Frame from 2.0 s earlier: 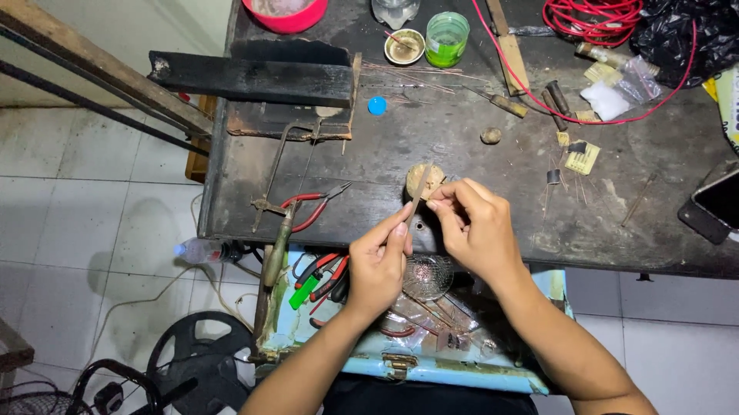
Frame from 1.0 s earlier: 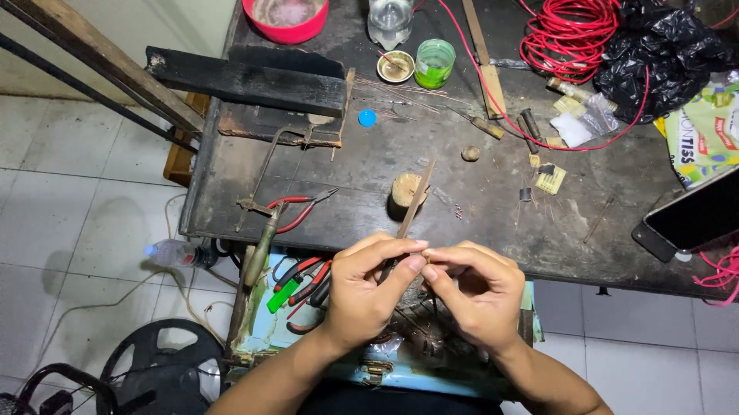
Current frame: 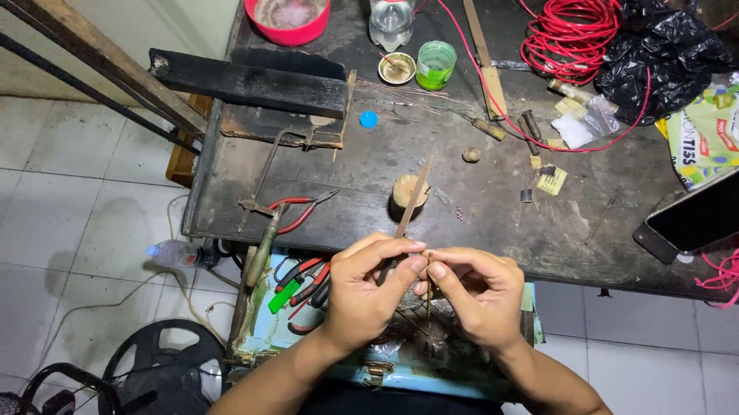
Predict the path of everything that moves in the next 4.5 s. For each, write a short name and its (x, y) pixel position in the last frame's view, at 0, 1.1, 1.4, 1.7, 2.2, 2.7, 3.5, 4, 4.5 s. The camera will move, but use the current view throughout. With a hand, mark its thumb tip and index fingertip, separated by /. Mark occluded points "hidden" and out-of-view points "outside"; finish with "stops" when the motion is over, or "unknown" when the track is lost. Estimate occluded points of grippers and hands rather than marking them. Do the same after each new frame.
flat metal hand file: (410, 210) (395, 228) (397, 224) (404, 209) (401, 211) (390, 192) (413, 210) (407, 206) (385, 234)
tiny metal wire piece: (427, 256) (410, 208) (409, 207) (411, 206) (409, 207) (411, 227) (427, 261) (422, 247) (406, 211)
left hand: (422, 261)/(423, 247) (378, 259)/(387, 236) (380, 258)/(389, 233) (389, 237)/(402, 217) (384, 244)/(396, 223) (401, 229)/(403, 210) (422, 262)/(429, 250) (405, 254)/(406, 221) (370, 267)/(375, 245)
right hand: (431, 267)/(426, 258) (420, 210)/(416, 210) (420, 210)/(415, 209) (420, 209)/(415, 208) (419, 209)/(415, 208) (417, 226)/(410, 223) (424, 271)/(428, 261) (425, 262)/(423, 254) (412, 218)/(408, 219)

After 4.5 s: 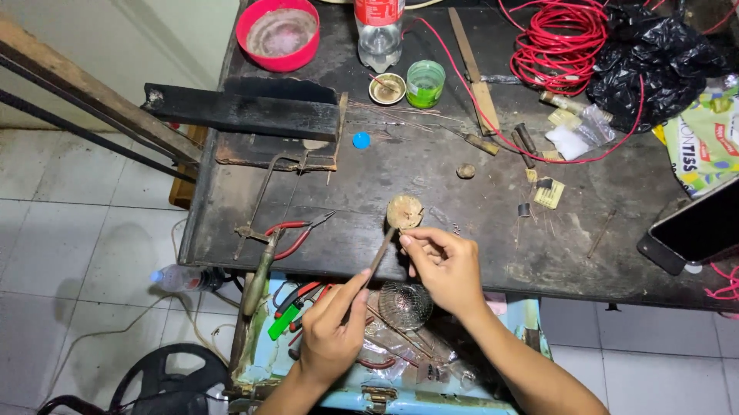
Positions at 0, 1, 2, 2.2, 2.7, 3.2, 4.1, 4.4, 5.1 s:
flat metal hand file: (378, 259) (380, 236) (400, 261) (401, 259) (389, 244) (377, 238) (391, 243) (388, 243) (387, 256)
tiny metal wire piece: (400, 233) (396, 281) hidden hidden hidden hidden hidden hidden hidden
tiny metal wire piece: hidden hidden hidden hidden (415, 267) (396, 275) (403, 278) (401, 274) (402, 231)
left hand: (364, 294)/(368, 271) (377, 269)/(383, 269) (392, 297)/(398, 280) (393, 296)/(397, 280) (396, 286)/(396, 273) (385, 276)/(388, 268) (393, 280)/(403, 277) (389, 278)/(399, 268) (369, 290)/(381, 271)
right hand: (405, 240)/(401, 241) (402, 282)/(399, 287) (470, 235)/(463, 230) (469, 235)/(463, 234) (425, 269)/(419, 267) (412, 282)/(400, 274) (408, 283)/(411, 280) (409, 277)/(409, 275) (411, 234)/(406, 231)

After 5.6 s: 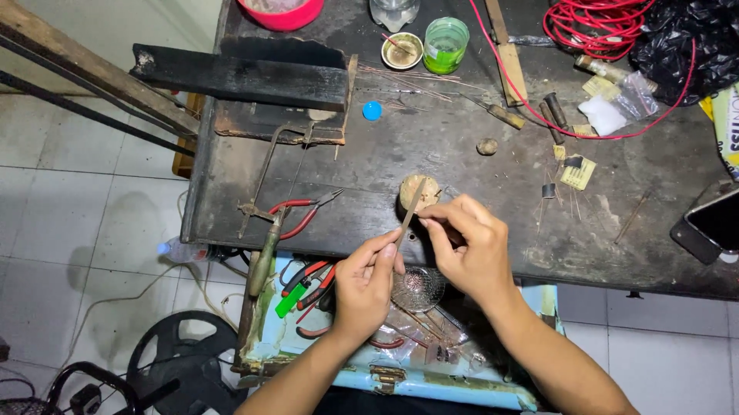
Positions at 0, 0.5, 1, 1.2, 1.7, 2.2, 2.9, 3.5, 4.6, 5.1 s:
flat metal hand file: (409, 217) (412, 213) (411, 213) (402, 225) (395, 225) (401, 235) (398, 219) (408, 217) (437, 219) (436, 225)
tiny metal wire piece: (416, 214) (416, 215) (420, 215) (419, 213) (420, 213) (420, 213) (419, 212) (421, 208) (439, 272) (435, 283)
left hand: (392, 251)/(402, 231) (397, 238)/(409, 220) (397, 239)/(407, 222) (386, 262)/(395, 241) (384, 257)/(388, 233) (387, 264)/(394, 242) (385, 248)/(392, 228) (393, 250)/(403, 232) (432, 275)/(442, 265) (431, 281)/(444, 274)
right hand: (427, 217)/(420, 215) (427, 217)/(423, 214) (429, 218)/(427, 219) (429, 218)/(430, 219) (428, 216)/(430, 221) (427, 217)/(433, 222) (429, 213)/(430, 218) (431, 211)/(431, 218) (442, 279)/(439, 279) (433, 289)/(438, 287)

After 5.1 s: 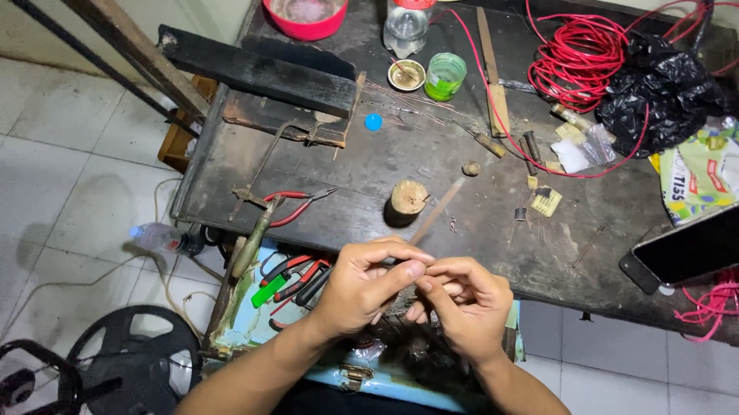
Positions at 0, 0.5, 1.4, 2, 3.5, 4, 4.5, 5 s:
flat metal hand file: (431, 220) (414, 258) (407, 245) (400, 204) (387, 237) (395, 230) (400, 220) (404, 212)
tiny metal wire piece: hidden hidden hidden (414, 246) (410, 215) stops
left hand: (421, 269)/(432, 265) (406, 291)/(411, 283) (395, 278)/(404, 268) (408, 253)/(408, 242) (368, 264)/(379, 245) (376, 261)/(386, 237) (380, 253)/(393, 233) (389, 235)/(402, 217)
right hand: (420, 279)/(425, 277) (498, 207)/(493, 207) (491, 202)/(484, 199) (426, 248)/(421, 246) (420, 219)/(415, 217) stops

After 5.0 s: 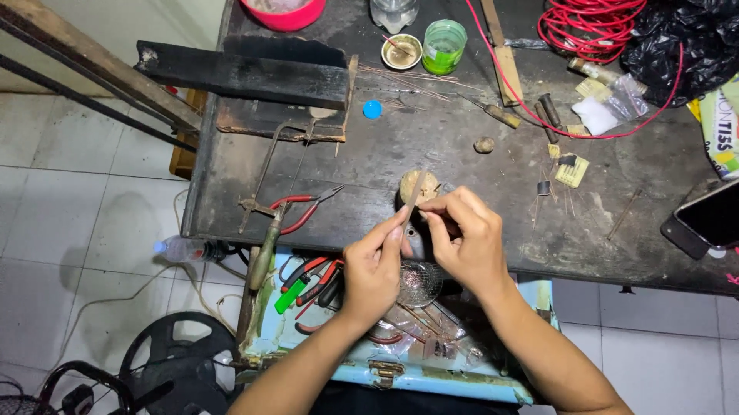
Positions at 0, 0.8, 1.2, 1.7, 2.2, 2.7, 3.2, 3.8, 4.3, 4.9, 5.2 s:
flat metal hand file: (411, 204) (406, 213) (410, 208) (403, 214) (404, 205) (409, 210) (405, 213) (413, 212) (404, 207) (391, 216) (394, 228)
tiny metal wire piece: (417, 209) (419, 207) (418, 206) (419, 206) (420, 204) (421, 205) (421, 208) (423, 205) (415, 238) (418, 218) (419, 210)
left hand: (398, 231)/(410, 210) (391, 243)/(401, 217) (395, 239)/(405, 214) (387, 241)/(400, 220) (390, 245)/(399, 226) (394, 248)/(404, 228) (391, 252)/(401, 232) (396, 251)/(408, 231) (410, 247)/(413, 235) (380, 240)/(384, 212) (375, 257)/(387, 235)
right hand: (426, 209)/(422, 209) (429, 207)/(426, 209) (431, 207)/(426, 209) (426, 206)/(425, 208) (430, 206)/(426, 209) (431, 207)/(427, 209) (429, 210)/(426, 211) (432, 207)/(426, 206) (429, 238)/(418, 237) (425, 225)/(423, 218) (428, 216)/(426, 213)

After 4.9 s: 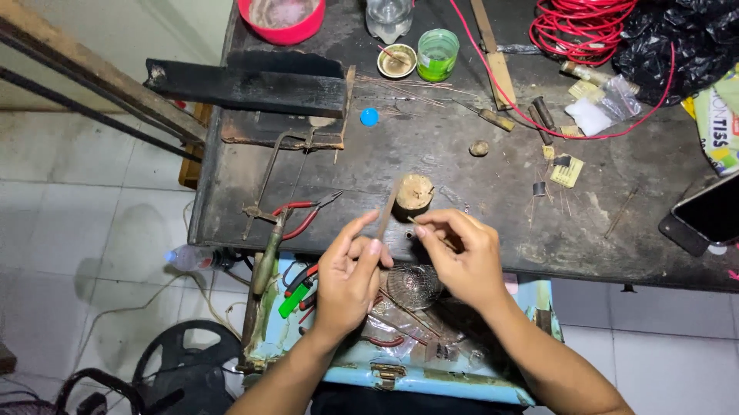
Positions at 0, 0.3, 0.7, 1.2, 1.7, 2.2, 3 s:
flat metal hand file: (386, 219) (390, 231) (398, 225) (384, 225) (428, 252) (416, 242) (389, 228)
tiny metal wire piece: (412, 220) (414, 213) (414, 214) (403, 262) hidden hidden hidden
tiny metal wire piece: hidden hidden hidden hidden hidden (467, 223) (405, 259)
left hand: (375, 243)/(379, 215) (372, 259)/(384, 238) (384, 254)/(392, 230) (389, 255)/(391, 256) (411, 284)/(421, 269) (408, 277)/(415, 264) (399, 263)/(399, 256)
right hand: (420, 227)/(417, 220) (422, 219)/(421, 216) (423, 217)/(419, 217) (414, 259)/(407, 258) (484, 228)/(475, 223) (480, 226)/(467, 223) (413, 263)/(405, 261)

